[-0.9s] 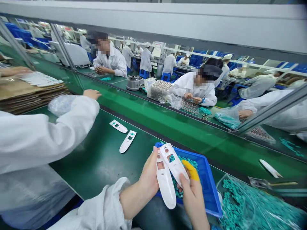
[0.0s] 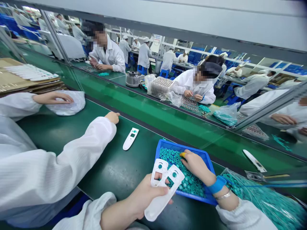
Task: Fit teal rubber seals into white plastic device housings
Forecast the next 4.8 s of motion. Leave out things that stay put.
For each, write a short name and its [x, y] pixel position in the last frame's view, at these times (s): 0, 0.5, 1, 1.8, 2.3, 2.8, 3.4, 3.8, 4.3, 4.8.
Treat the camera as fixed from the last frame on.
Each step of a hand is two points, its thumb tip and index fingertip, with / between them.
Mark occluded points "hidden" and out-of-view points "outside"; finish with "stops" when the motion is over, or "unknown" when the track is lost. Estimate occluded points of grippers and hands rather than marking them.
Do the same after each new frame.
white plastic housing: [158, 179] [155, 170] [161, 165] [165, 165] [167, 160] [165, 159] [167, 169] [154, 165] [151, 169] [151, 169]
white plastic housing: [165, 193] [163, 182] [168, 177] [174, 176] [179, 159] [174, 170] [176, 181] [160, 175] [156, 180] [157, 180]
teal rubber seal: hidden hidden hidden hidden hidden hidden [181, 160] [168, 157] [165, 161] [165, 161]
left hand: [172, 188]/[166, 181] [170, 178]/[164, 173] [177, 173]/[169, 167] [181, 172]/[177, 166] [181, 172]/[174, 164] [180, 168]/[172, 159] [182, 177]/[177, 167] [167, 171]/[166, 163] [162, 175]/[161, 168] [163, 176]/[160, 168]
right hand: [183, 159]/[180, 157] [184, 161]/[181, 159] [190, 163]/[185, 160] [186, 172]/[183, 179] unknown

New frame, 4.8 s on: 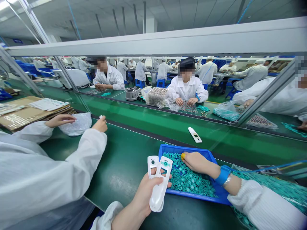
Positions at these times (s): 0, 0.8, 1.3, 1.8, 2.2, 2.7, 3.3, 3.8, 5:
white plastic housing: [153, 172] [165, 174] [166, 176] [167, 178] [167, 179] [168, 180] [167, 178] [167, 175] [163, 172]
white plastic housing: [161, 184] [174, 194] [174, 194] [175, 195] [174, 196] [177, 195] [176, 193] [176, 191] [170, 184]
teal rubber seal: [166, 164] hidden hidden hidden hidden [185, 174] [184, 171] [183, 168] [177, 164]
left hand: [164, 178]/[162, 171] [180, 183]/[177, 173] [181, 186]/[177, 175] [179, 191]/[177, 175] [177, 192]/[175, 177] [179, 193]/[179, 178] [179, 191]/[177, 176] [178, 188]/[177, 174] [175, 182]/[174, 168]
right hand: [184, 159]/[185, 162] [171, 162]/[172, 168] [170, 168]/[172, 172] [173, 165]/[174, 168] [169, 165]/[167, 165] [172, 164]/[169, 169] [176, 166]/[170, 169] [175, 164]/[169, 167] [177, 164]/[172, 165]

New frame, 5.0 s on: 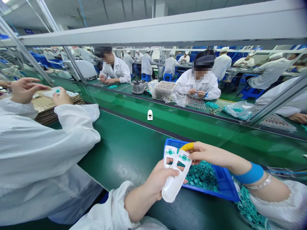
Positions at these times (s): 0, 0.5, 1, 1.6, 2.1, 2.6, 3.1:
white plastic housing: [169, 165] [168, 164] [167, 163] [164, 162] [128, 153] [126, 148] [126, 137]
white plastic housing: [177, 176] [175, 175] [174, 174] [171, 171] [145, 155] [135, 157] [134, 140]
teal rubber seal: [184, 158] [182, 157] [181, 156] [177, 155] [146, 143] [137, 148] [135, 137]
teal rubber seal: [170, 152] [169, 151] [169, 151] [165, 149] [130, 144] hidden hidden
left hand: [182, 174]/[180, 162] [180, 173]/[178, 161] [180, 172]/[178, 160] [177, 169]/[174, 159] [133, 147]/[133, 147] [134, 153]/[130, 144] [136, 142]/[134, 135]
right hand: [185, 158]/[179, 159] [187, 162]/[181, 162] [180, 155]/[178, 158] [177, 150]/[175, 154] [146, 141]/[147, 141] [138, 144]/[139, 143] [173, 143]/[171, 143]

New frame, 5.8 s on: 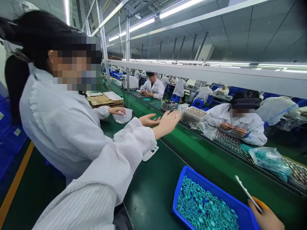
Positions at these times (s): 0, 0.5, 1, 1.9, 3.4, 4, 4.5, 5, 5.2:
white plastic housing: [248, 194] [215, 176] [194, 169] [178, 186] [177, 195] [186, 203] [187, 205] [183, 205] [191, 208]
white plastic housing: hidden [208, 179] [189, 189] [164, 190] [165, 201] [174, 207] [174, 215] [165, 203] [162, 190]
teal rubber seal: hidden hidden hidden hidden [194, 189] [190, 185] [188, 181] [191, 187] [199, 193]
right hand: [248, 197]/[245, 201] [213, 189]/[218, 178] [192, 192]/[191, 181] [195, 192]/[192, 192] [195, 192]/[192, 187] [192, 190]/[191, 189] [190, 187]/[194, 185] [191, 190]/[188, 187] [198, 196]/[194, 195]

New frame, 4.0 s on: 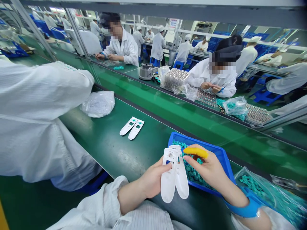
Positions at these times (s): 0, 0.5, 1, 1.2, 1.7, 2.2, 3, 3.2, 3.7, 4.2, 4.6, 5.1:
white plastic housing: [180, 172] [184, 178] [183, 179] [192, 180] [218, 180] [213, 176] [152, 143] [157, 145] stops
white plastic housing: [169, 175] [170, 185] [160, 176] [157, 164] [185, 194] [188, 191] [142, 142] [146, 162] [163, 195] [188, 187] [184, 189] [185, 193]
teal rubber seal: [183, 155] [181, 154] [185, 159] [193, 162] [203, 172] [202, 169] [152, 134] [156, 135] stops
teal rubber seal: hidden hidden hidden hidden hidden hidden hidden hidden [198, 158] [192, 166] stops
left hand: [173, 165]/[176, 157] [171, 162]/[188, 171] [168, 158]/[178, 165] [163, 152]/[166, 146] [194, 171]/[180, 178] [192, 168]/[181, 178] [149, 132]/[147, 133] [153, 144]/[151, 155] [161, 169]/[166, 176] [193, 170]/[195, 156] [194, 175]/[193, 155] [192, 178]/[198, 163]
right hand: [184, 155]/[183, 154] [183, 155]/[186, 152] [184, 158]/[180, 155] [191, 161]/[187, 160] [198, 171]/[191, 165] [199, 167]/[190, 153] [193, 154]/[186, 153] [192, 155]/[186, 155] [199, 160]/[194, 155] [196, 167]/[196, 165] [195, 172]/[192, 167] [195, 170]/[191, 170]

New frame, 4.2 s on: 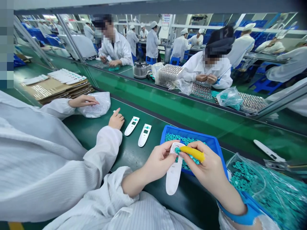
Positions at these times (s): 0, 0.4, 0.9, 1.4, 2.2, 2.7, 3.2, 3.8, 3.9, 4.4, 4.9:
white plastic housing: [132, 126] [132, 126] [132, 126] [132, 126] [132, 126] [132, 126] [132, 126] [126, 118] [125, 115] stops
white plastic housing: [144, 135] [144, 135] [144, 135] [144, 135] [144, 135] [144, 135] [144, 133] [134, 119] [134, 116] [131, 116] [131, 116]
white plastic housing: [174, 169] [171, 171] [171, 175] [172, 168] [174, 152] [150, 151] [156, 144] [140, 123] [139, 119] [136, 122] [136, 122]
white plastic housing: [269, 151] [269, 151] [269, 151] [269, 151] [269, 151] [269, 151] [269, 151] [269, 151] [269, 151] [203, 123] hidden
teal rubber seal: [135, 119] [135, 119] [135, 119] [135, 119] [135, 119] [135, 119] [135, 119] [130, 113] [130, 111] stops
teal rubber seal: [147, 127] [147, 127] [147, 127] [147, 127] [147, 127] [147, 127] [149, 128] [137, 116] [136, 113] stops
teal rubber seal: [177, 150] [175, 151] [176, 151] [177, 152] [174, 150] [153, 140] [157, 141] [141, 121] [140, 118] stops
left hand: [180, 155]/[183, 143] [180, 159]/[182, 143] [179, 162]/[185, 149] [179, 151]/[184, 145] [169, 150]/[175, 141] [151, 140]/[153, 135] [159, 143]/[155, 133] [145, 123]/[139, 117] [144, 119]/[137, 114] [163, 117]/[158, 106] [180, 131]/[182, 119]
right hand: [182, 152]/[182, 151] [181, 157]/[178, 152] [181, 154]/[178, 154] [182, 152]/[180, 142] [177, 152]/[176, 147] [183, 148]/[184, 140] [190, 149]/[190, 142] [208, 137]/[208, 131] [212, 130]/[213, 126] [200, 129]/[201, 127] [188, 132]/[182, 126]

